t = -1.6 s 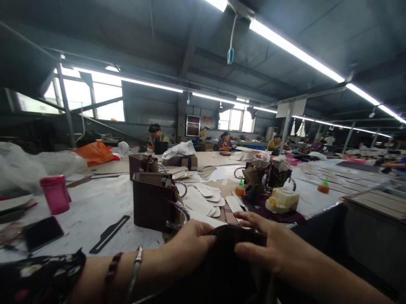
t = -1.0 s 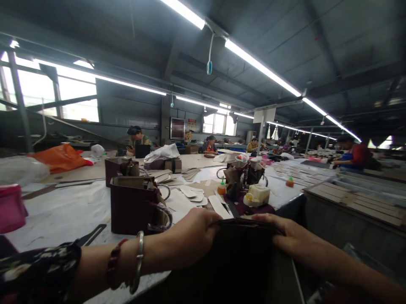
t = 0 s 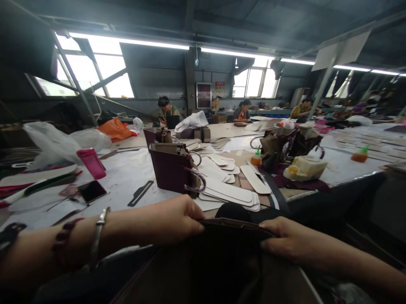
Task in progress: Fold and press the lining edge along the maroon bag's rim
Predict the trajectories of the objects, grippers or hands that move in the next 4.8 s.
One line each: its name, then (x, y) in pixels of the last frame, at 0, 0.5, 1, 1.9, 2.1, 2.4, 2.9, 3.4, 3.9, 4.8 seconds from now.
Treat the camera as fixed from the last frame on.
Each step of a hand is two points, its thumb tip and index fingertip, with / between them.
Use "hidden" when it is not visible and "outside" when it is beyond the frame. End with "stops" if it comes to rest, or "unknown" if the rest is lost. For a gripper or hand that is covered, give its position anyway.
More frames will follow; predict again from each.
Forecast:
maroon handbag with brown lining: (216, 266) (214, 246) (208, 243) (208, 244) (211, 246) (211, 236) (203, 237) (197, 252) (196, 253) (197, 249)
left hand: (204, 234)/(210, 245) (212, 222)/(216, 232) (207, 219)/(213, 229) (206, 225)/(211, 237) (206, 228)/(212, 240) (202, 230)/(212, 236) (198, 231)/(206, 234) (202, 227)/(206, 232) (201, 226)/(205, 233) (219, 222)/(216, 229)

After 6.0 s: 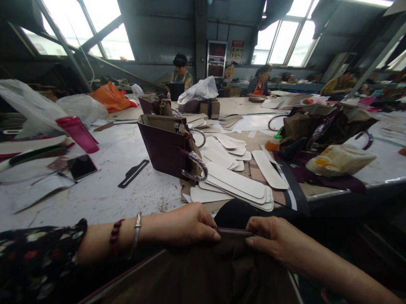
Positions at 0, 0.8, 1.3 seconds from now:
maroon handbag with brown lining: (203, 272) (199, 277) (196, 289)
left hand: (221, 239)/(214, 249) (221, 243)/(216, 255) (222, 252)/(211, 263)
right hand: (252, 241)/(251, 244) (238, 244)/(238, 245) (230, 250)/(234, 254)

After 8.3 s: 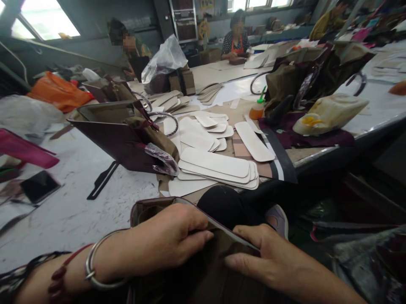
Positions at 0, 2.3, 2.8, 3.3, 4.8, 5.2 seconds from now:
maroon handbag with brown lining: (200, 266) (185, 258) (186, 267) (179, 268) (148, 294) (148, 288)
left hand: (207, 235)/(194, 245) (193, 214)/(186, 220) (193, 213)/(186, 220) (192, 213)/(188, 218) (164, 232)/(161, 237) (162, 226)/(163, 228)

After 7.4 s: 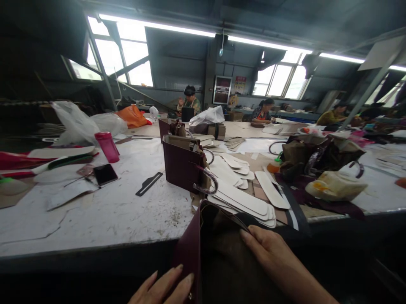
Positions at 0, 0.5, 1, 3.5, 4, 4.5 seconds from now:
maroon handbag with brown lining: (214, 262) (261, 248) (247, 241) (222, 279) (224, 268) (242, 276)
right hand: (242, 231)/(249, 249) (323, 194)/(303, 199) (320, 175)/(299, 171) (289, 283)/(277, 285) unknown

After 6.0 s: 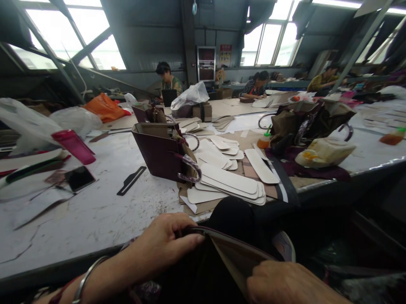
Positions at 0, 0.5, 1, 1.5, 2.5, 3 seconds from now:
maroon handbag with brown lining: (203, 274) (203, 273) (201, 274) (203, 271) (211, 264) (218, 260)
left hand: (200, 238)/(199, 243) (199, 238)/(201, 241) (201, 238)/(201, 241) (203, 236)/(210, 237) (210, 230)/(208, 242) (221, 234)/(221, 238)

